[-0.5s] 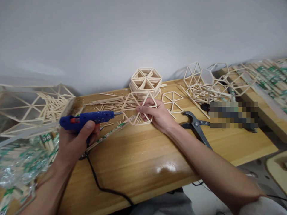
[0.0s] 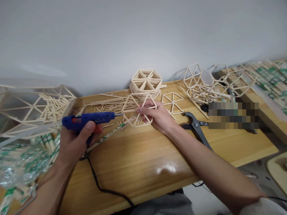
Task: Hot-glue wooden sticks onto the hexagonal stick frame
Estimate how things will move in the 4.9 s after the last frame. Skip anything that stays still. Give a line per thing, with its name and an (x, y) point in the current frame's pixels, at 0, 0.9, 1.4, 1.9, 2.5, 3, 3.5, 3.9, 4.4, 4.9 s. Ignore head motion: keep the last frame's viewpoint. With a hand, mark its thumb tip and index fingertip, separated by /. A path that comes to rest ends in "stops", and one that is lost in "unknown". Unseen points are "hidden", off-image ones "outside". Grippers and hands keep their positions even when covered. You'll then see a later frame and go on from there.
blue hot glue gun: (87, 121) (89, 120) (98, 128) (90, 124) (81, 118) (85, 119) (88, 119) stops
hexagonal wooden stick frame: (139, 109) (139, 110) (139, 111) (138, 110) (135, 114) (137, 109) stops
left hand: (94, 121)/(98, 127) (94, 121)/(99, 128) (107, 128)/(104, 125) unknown
right hand: (136, 111)/(140, 110) (136, 111)/(141, 111) (134, 112)/(139, 113) (134, 110)/(139, 111) (133, 116)/(135, 107) (135, 111)/(137, 107) stops

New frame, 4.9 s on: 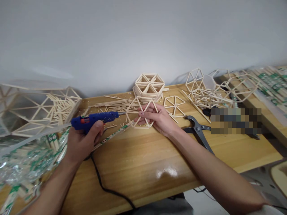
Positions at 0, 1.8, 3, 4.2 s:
hexagonal wooden stick frame: (142, 112) (140, 115) (138, 119) (139, 118)
right hand: (139, 115)/(140, 110) (136, 119)/(138, 115) (134, 126)/(137, 117) (134, 123)/(136, 117)

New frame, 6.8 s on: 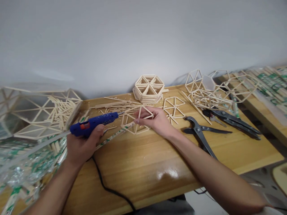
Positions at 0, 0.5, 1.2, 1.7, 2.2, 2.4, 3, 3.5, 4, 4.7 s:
blue hot glue gun: hidden (93, 124) (93, 124) (93, 124) (92, 123) (92, 123) (92, 123) (98, 128) (101, 131) (101, 130)
right hand: (133, 123)/(135, 117) (137, 116)/(141, 107) (137, 115)/(141, 108) (137, 116)/(142, 110) (136, 119)/(138, 113) (136, 124)/(138, 109) (133, 123)/(138, 117) (130, 127)/(136, 122) stops

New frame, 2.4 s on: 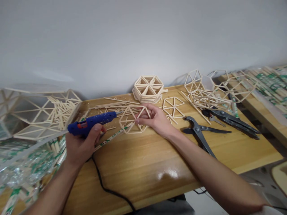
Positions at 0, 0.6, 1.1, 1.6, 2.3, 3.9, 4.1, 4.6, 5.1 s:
blue hot glue gun: (91, 124) (92, 124) (98, 129) (101, 131) (100, 131) (93, 129) (93, 129) (95, 129) (96, 129)
left hand: (100, 123)/(101, 130) (100, 123)/(101, 131) (106, 129)/(105, 128) (109, 132)/(107, 130) (109, 131)/(106, 129) (103, 129)/(98, 134) (103, 129)/(100, 133) (104, 130)/(102, 130) (104, 130)/(102, 132)
right hand: (135, 124)/(137, 110) (132, 124)/(137, 117) (129, 127)/(135, 122) (129, 127)/(134, 122) (129, 125)/(136, 121) (134, 124)/(134, 114) (133, 125)/(135, 113) (131, 126)/(134, 118) (131, 127)/(133, 119)

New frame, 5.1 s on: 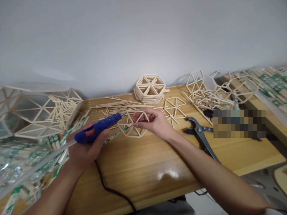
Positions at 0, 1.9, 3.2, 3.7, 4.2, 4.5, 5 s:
blue hot glue gun: (97, 128) (111, 131) (112, 132) (110, 130) (89, 124) (89, 116) (86, 118)
hexagonal wooden stick frame: (133, 124) (135, 121) (135, 121) (135, 121) (136, 116) (127, 124) (125, 121)
left hand: (105, 129)/(103, 132) (116, 133)/(107, 141) (117, 134)/(109, 141) (116, 132)/(109, 138) (101, 122)/(100, 128) (103, 117)/(103, 120) (110, 121)/(101, 123)
right hand: (132, 127)/(134, 119) (136, 117)/(140, 114) (136, 117)/(140, 115) (136, 118)/(141, 115) (138, 115)/(141, 114) (135, 132)/(128, 135) (131, 125)/(140, 106)

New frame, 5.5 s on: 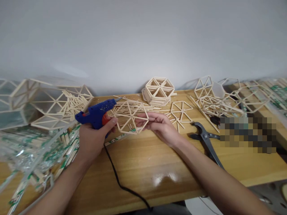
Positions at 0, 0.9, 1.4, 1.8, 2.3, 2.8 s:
blue hot glue gun: (96, 114) (114, 128) (105, 119) (96, 111) stops
hexagonal wooden stick frame: (132, 117) (139, 117) (139, 114) (136, 116) (164, 85) (158, 87)
left hand: (116, 118)/(109, 120) (121, 131)/(116, 134) unknown
right hand: (146, 127)/(139, 117) (141, 119)/(140, 116) (142, 118)/(144, 115) (140, 121)/(142, 118) (181, 82)/(176, 81) (169, 86)/(163, 87)

